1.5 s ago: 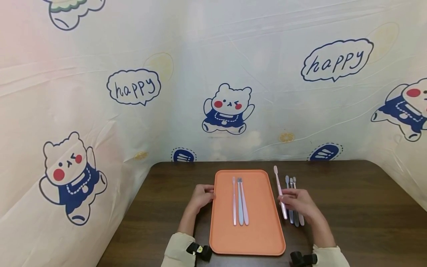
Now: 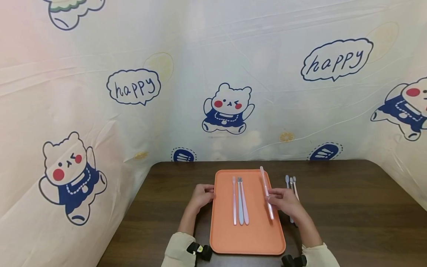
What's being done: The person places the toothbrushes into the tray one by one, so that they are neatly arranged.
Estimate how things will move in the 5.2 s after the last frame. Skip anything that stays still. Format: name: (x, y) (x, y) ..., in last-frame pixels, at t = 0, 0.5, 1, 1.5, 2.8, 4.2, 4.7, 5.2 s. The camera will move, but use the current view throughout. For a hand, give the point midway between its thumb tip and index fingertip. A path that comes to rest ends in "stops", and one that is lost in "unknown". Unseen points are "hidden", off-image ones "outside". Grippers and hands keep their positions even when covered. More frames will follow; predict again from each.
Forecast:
slim pink toothbrush: (267, 194) (264, 195) (260, 196) (256, 198) (252, 199) (247, 201) stops
right hand: (261, 196) (258, 198) (254, 199) (251, 202) (247, 202) (242, 204) stops

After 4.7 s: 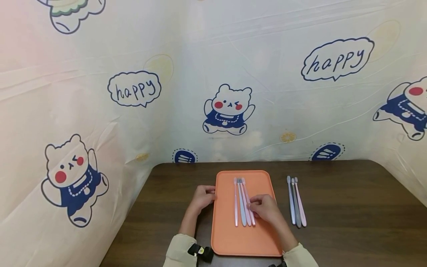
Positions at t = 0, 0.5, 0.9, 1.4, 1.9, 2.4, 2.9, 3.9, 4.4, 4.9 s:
right hand: (243, 205) (243, 205) (243, 206) (245, 203) (249, 201) (254, 199) (256, 199) (269, 195) (281, 194) (292, 194)

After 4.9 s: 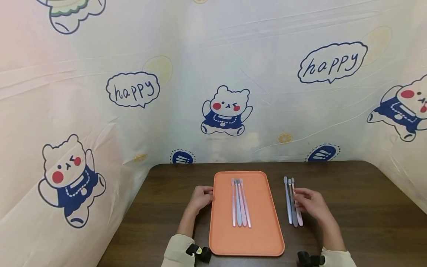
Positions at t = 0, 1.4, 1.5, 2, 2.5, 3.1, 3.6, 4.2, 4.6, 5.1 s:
pink toothbrush with wide handle: (297, 202) (297, 200) (298, 200) (299, 202) (301, 202) (302, 202) (302, 200) (299, 197) (293, 196) (287, 197)
right hand: (289, 194) (295, 204) (295, 204) (294, 205) (295, 205) (296, 204) (296, 202) (292, 200) (286, 199) (282, 199)

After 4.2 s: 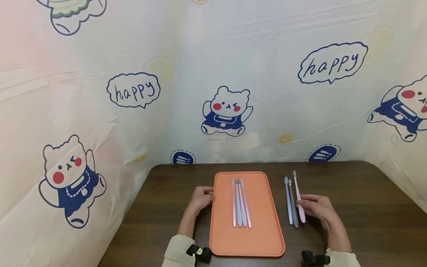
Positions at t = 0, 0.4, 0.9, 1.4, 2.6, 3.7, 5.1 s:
pink toothbrush with wide handle: (299, 197) (293, 197) (288, 197) (284, 196) (279, 196) (276, 197) (274, 197)
right hand: (293, 200) (287, 200) (283, 200) (280, 198) (274, 199) (271, 199) (269, 199)

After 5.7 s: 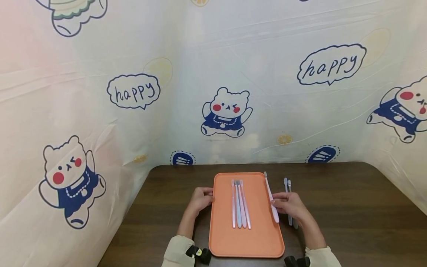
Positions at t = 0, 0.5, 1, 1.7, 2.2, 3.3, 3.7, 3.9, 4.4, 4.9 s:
pink toothbrush with wide handle: (271, 197) (269, 198) (267, 199) (263, 199) (261, 200) (257, 202) (255, 203) (254, 202) (252, 203) (250, 203)
right hand: (266, 200) (264, 200) (263, 200) (258, 202) (255, 203) (252, 204) (250, 204) (248, 204) (246, 205) (244, 206)

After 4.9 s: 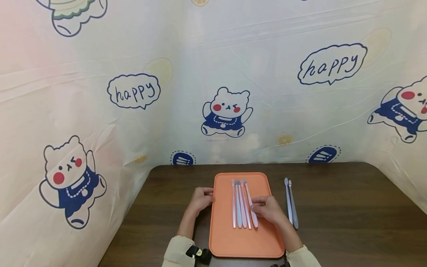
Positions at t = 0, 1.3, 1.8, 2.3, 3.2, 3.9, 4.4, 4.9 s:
right hand: (245, 206) (244, 206) (244, 206) (246, 206) (259, 199) (269, 198) (282, 198) (289, 201)

